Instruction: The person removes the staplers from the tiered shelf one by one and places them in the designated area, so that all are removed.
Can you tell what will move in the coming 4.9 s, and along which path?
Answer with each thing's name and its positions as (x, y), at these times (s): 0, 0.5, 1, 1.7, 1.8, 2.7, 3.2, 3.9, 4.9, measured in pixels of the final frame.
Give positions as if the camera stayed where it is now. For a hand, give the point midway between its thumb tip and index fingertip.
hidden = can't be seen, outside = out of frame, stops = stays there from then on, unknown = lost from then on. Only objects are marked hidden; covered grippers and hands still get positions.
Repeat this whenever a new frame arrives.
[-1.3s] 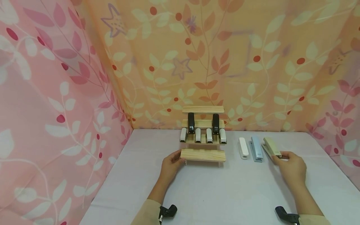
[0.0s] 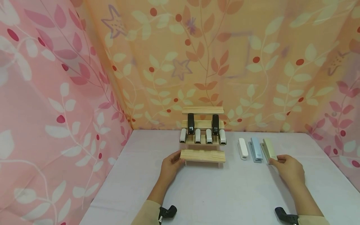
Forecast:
right hand: (276, 160) (275, 150) (256, 141) (230, 134) (227, 133) (216, 129) (214, 128) (216, 129) (227, 129)

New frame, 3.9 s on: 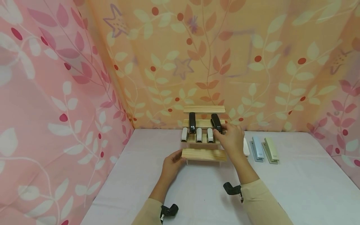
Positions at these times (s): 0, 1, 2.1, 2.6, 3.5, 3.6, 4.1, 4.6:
black stapler: (217, 122) (223, 123) (260, 130) (268, 134) (288, 138) (288, 139) (290, 146) (289, 151)
right hand: (217, 128) (228, 128) (267, 136) (277, 141) (296, 145) (297, 146) (298, 152) (296, 156)

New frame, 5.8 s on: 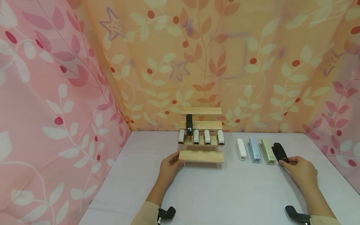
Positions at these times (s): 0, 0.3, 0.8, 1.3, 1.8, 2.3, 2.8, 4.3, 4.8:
right hand: (286, 162) (286, 163) (290, 155) (265, 145) (230, 134) (206, 131) (193, 131) (187, 129) (190, 127)

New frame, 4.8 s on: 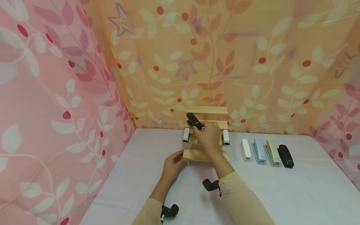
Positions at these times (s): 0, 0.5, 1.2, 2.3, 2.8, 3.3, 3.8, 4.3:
black stapler: (195, 121) (196, 120) (217, 122) (270, 131) (284, 136) (298, 138) (307, 144) (304, 150)
right hand: (195, 126) (199, 124) (223, 127) (279, 136) (293, 140) (307, 144) (317, 150) (313, 155)

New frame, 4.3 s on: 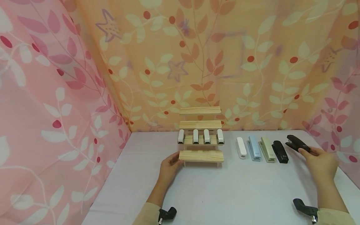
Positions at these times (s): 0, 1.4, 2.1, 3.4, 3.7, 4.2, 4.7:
black stapler: (298, 144) (292, 149) stops
right hand: (306, 149) (299, 160) (298, 154) (250, 143) (239, 142) (225, 142) (219, 143)

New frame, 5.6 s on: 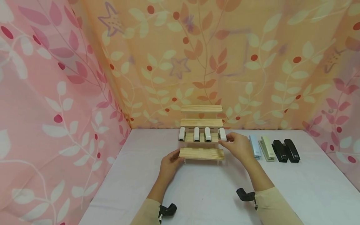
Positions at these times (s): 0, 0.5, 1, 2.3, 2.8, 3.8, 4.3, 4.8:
small white stapler: (222, 135) (233, 138) (243, 143) (249, 157) (248, 161) (247, 163) (247, 163) (247, 167)
right hand: (223, 141) (233, 144) (243, 148) (249, 164) (248, 167) (249, 171) (249, 170) (245, 161)

